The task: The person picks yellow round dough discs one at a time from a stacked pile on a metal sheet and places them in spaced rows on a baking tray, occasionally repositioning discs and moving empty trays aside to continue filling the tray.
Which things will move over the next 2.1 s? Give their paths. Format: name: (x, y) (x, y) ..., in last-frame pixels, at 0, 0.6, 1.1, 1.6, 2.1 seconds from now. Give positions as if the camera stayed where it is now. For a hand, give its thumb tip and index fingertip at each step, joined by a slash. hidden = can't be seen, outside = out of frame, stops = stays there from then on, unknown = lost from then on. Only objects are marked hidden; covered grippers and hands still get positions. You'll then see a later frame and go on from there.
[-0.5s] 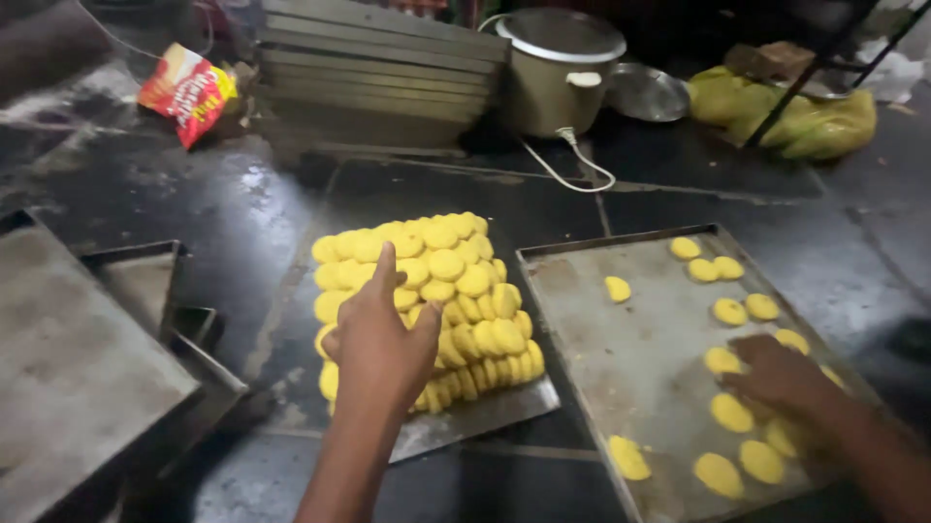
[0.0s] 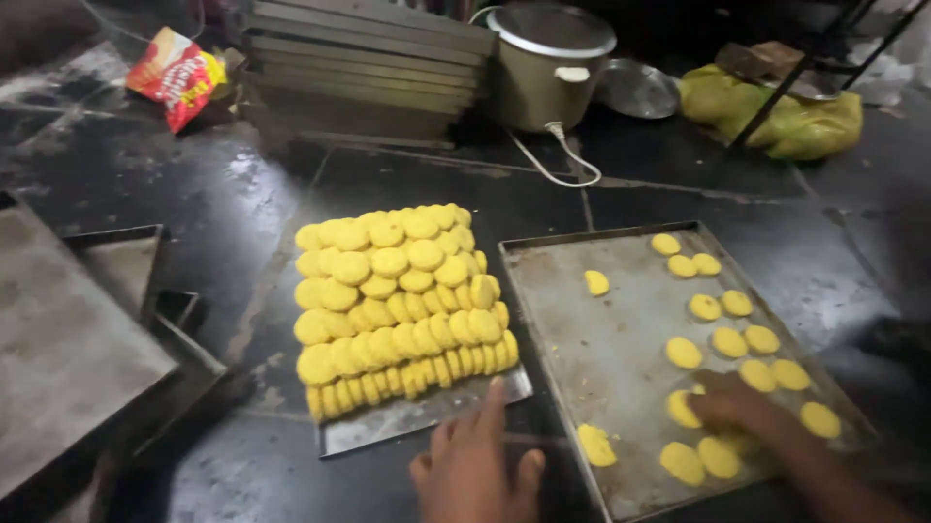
yellow dough disc: (682, 352) (680, 345) (658, 372) (633, 402) (628, 390)
yellow dough disc: (684, 408) (633, 383) (622, 382) stops
yellow dough disc: (658, 404) (658, 404) (658, 404) (597, 410) (593, 382)
left hand: (534, 460)/(490, 370) (508, 426)/(506, 396) (515, 423)/(510, 403) (508, 423)/(504, 412) (507, 426)/(504, 408)
right hand: (692, 397)/(695, 376) (674, 371)/(667, 329) (625, 410)/(633, 359) (631, 440)/(602, 396) (613, 416)/(603, 371)

